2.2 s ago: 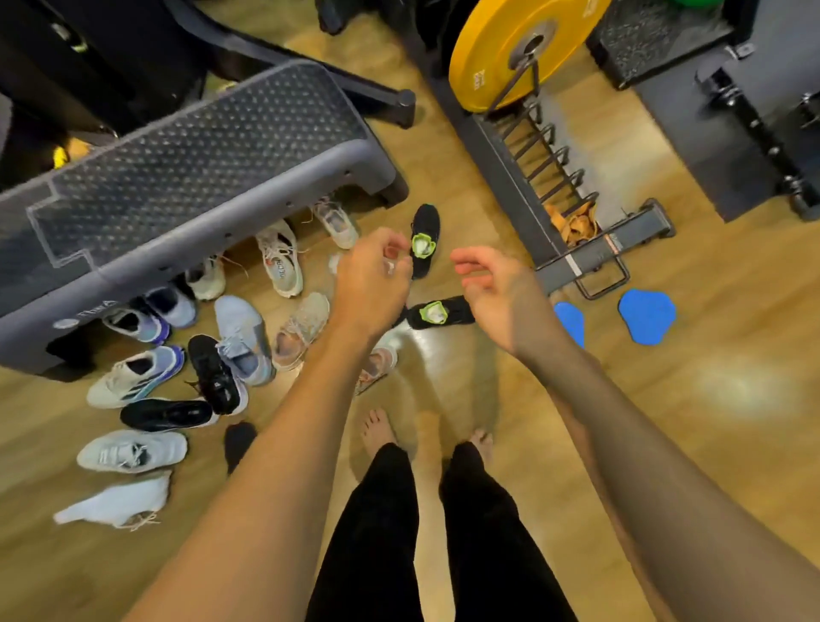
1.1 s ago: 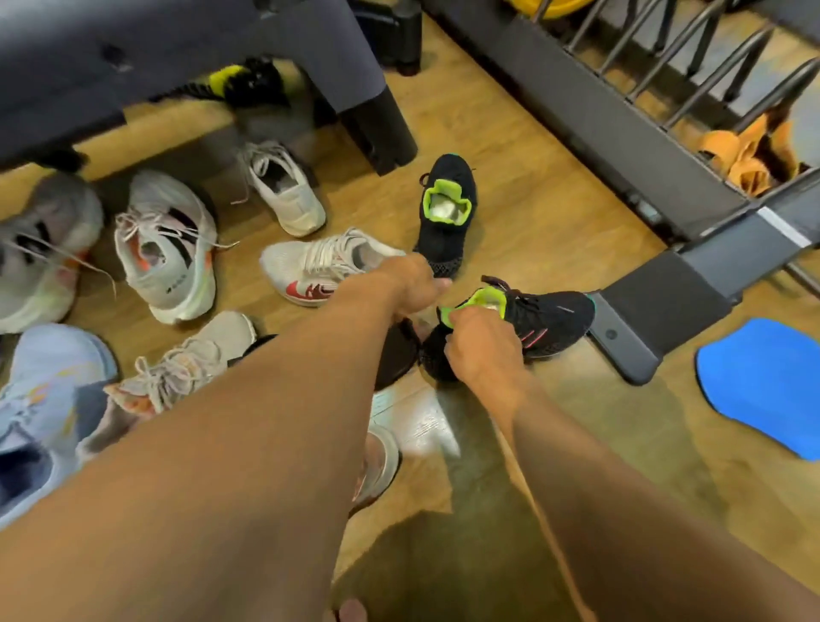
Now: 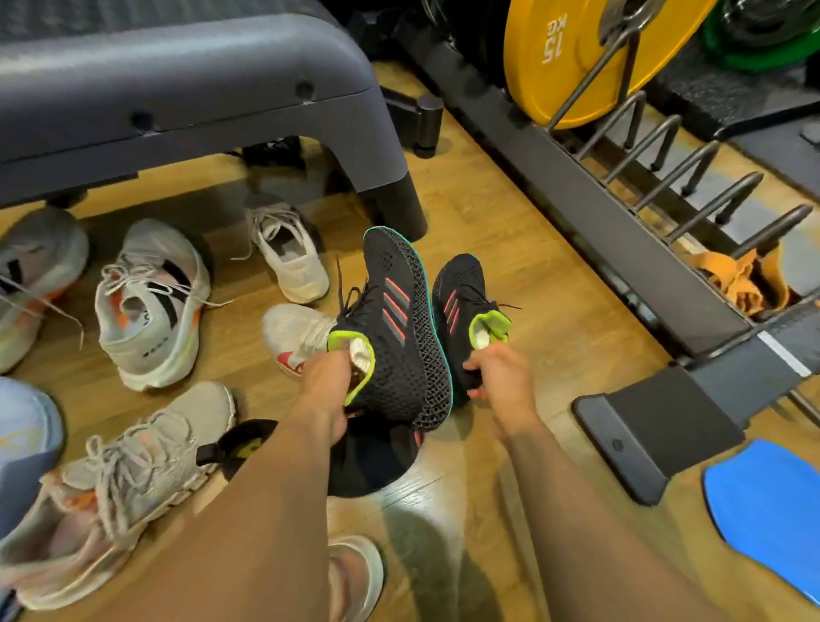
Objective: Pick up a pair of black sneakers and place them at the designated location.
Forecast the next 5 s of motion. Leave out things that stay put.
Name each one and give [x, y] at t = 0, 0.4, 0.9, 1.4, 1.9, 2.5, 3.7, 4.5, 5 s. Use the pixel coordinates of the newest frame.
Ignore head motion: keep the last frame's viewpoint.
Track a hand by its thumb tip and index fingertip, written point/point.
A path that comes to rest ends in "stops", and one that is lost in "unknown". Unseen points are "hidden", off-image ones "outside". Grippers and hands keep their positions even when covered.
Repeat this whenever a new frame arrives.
black sneaker with lime collar: [395, 336] [460, 338] [532, 399] [528, 428] [811, 417] hidden hidden hidden hidden
black sneaker with lime collar: [466, 321] [575, 440] [573, 417] [569, 428] outside hidden hidden hidden hidden
left hand: [357, 355]/[361, 345] [411, 356]/[413, 346] [484, 389]/[497, 374] [528, 505]/[492, 464] [694, 362]/[671, 349] unknown
right hand: [467, 366]/[473, 364] [615, 485]/[602, 453] [539, 465]/[542, 448] [536, 445]/[549, 433] [815, 350]/[786, 317] unknown

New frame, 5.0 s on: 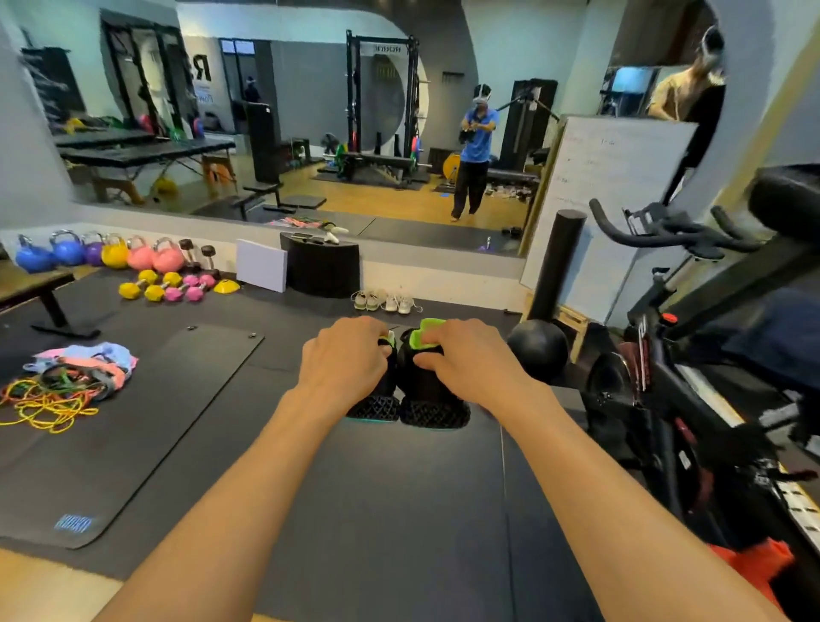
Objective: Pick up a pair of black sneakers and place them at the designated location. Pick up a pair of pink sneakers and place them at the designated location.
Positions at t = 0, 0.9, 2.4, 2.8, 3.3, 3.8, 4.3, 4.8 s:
black sneaker with lime collar: [378, 391] [419, 222] [423, 256] [421, 287] [421, 298] [421, 293] [421, 246] [421, 246]
black sneaker with lime collar: [429, 382] [444, 220] [434, 253] [431, 286] [431, 298] [431, 294] [427, 243] [427, 243]
left hand: [385, 337]/[385, 336] [424, 211]/[423, 213] [420, 254]/[422, 257] [421, 291]/[424, 289] [420, 302]/[421, 303] [423, 297]/[423, 295] [415, 214]/[415, 213] [393, 123]/[392, 121]
right hand: [413, 350]/[416, 345] [438, 216]/[441, 218] [434, 255]/[434, 255] [433, 292]/[431, 289] [432, 305]/[432, 302] [429, 302]/[429, 299] [420, 219]/[418, 214] [403, 132]/[401, 123]

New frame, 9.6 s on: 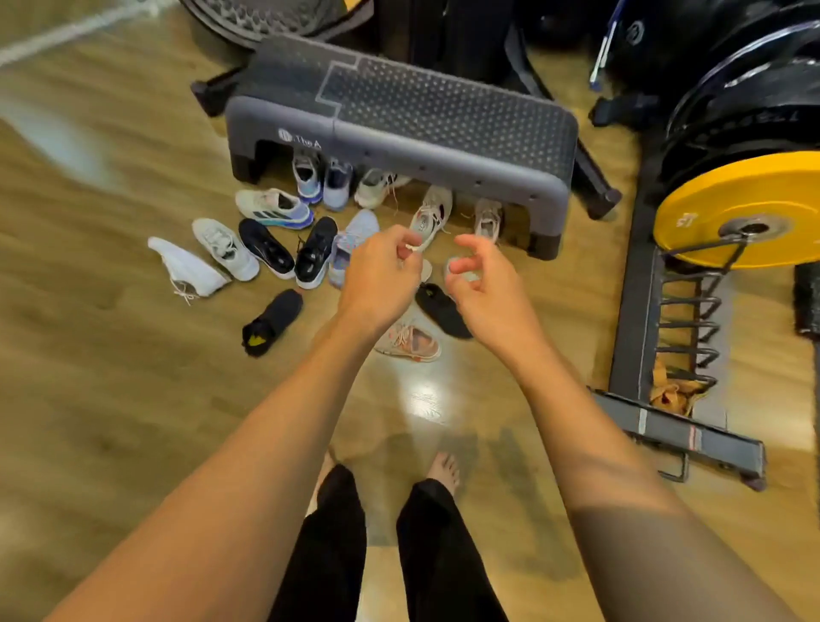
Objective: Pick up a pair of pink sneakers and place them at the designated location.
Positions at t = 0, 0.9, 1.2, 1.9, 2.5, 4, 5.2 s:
pale pink sneaker with orange accents: [406, 342] [406, 347] [377, 324] [327, 310] [350, 326] [317, 250] hidden
pale pink sneaker with orange accents: [424, 269] [424, 269] [424, 269] [396, 268] [394, 309] [403, 231] hidden
left hand: [414, 251]/[422, 237] [404, 335]/[389, 341] [357, 314]/[358, 308] [310, 311]/[317, 309] [342, 317]/[344, 301] [322, 225]/[324, 227] unknown
right hand: [447, 271]/[449, 235] [415, 327]/[414, 322] [365, 307]/[373, 310] [379, 280]/[378, 280] [380, 332]/[384, 327] [357, 248]/[381, 236] unknown

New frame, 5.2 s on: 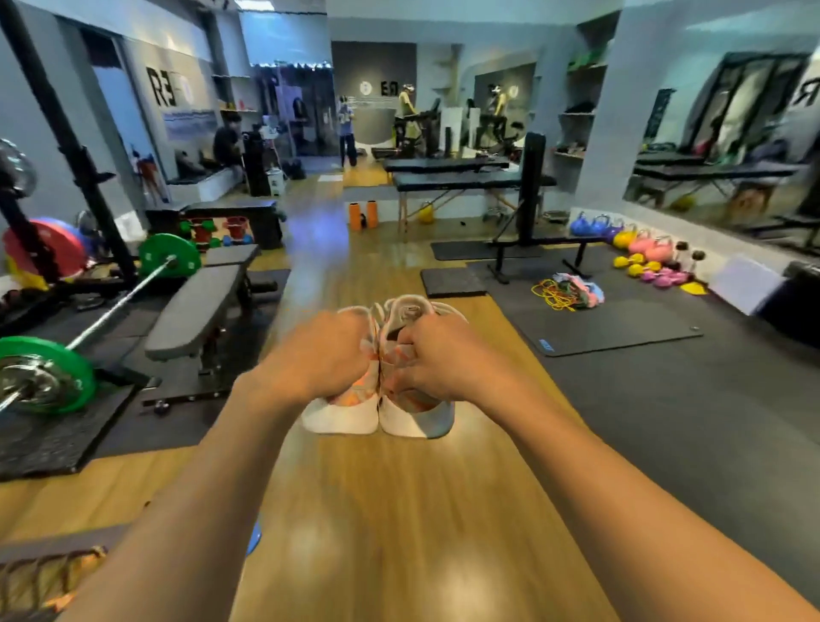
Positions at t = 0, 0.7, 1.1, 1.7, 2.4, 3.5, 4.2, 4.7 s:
pale pink sneaker with orange accents: [351, 389] [709, 329] outside outside outside outside outside outside
pale pink sneaker with orange accents: [415, 372] [769, 332] outside outside outside outside outside outside
left hand: [357, 343]/[353, 350] [729, 313]/[727, 314] outside outside outside outside outside outside
right hand: [385, 368]/[408, 360] [755, 341]/[763, 341] outside outside outside outside outside outside

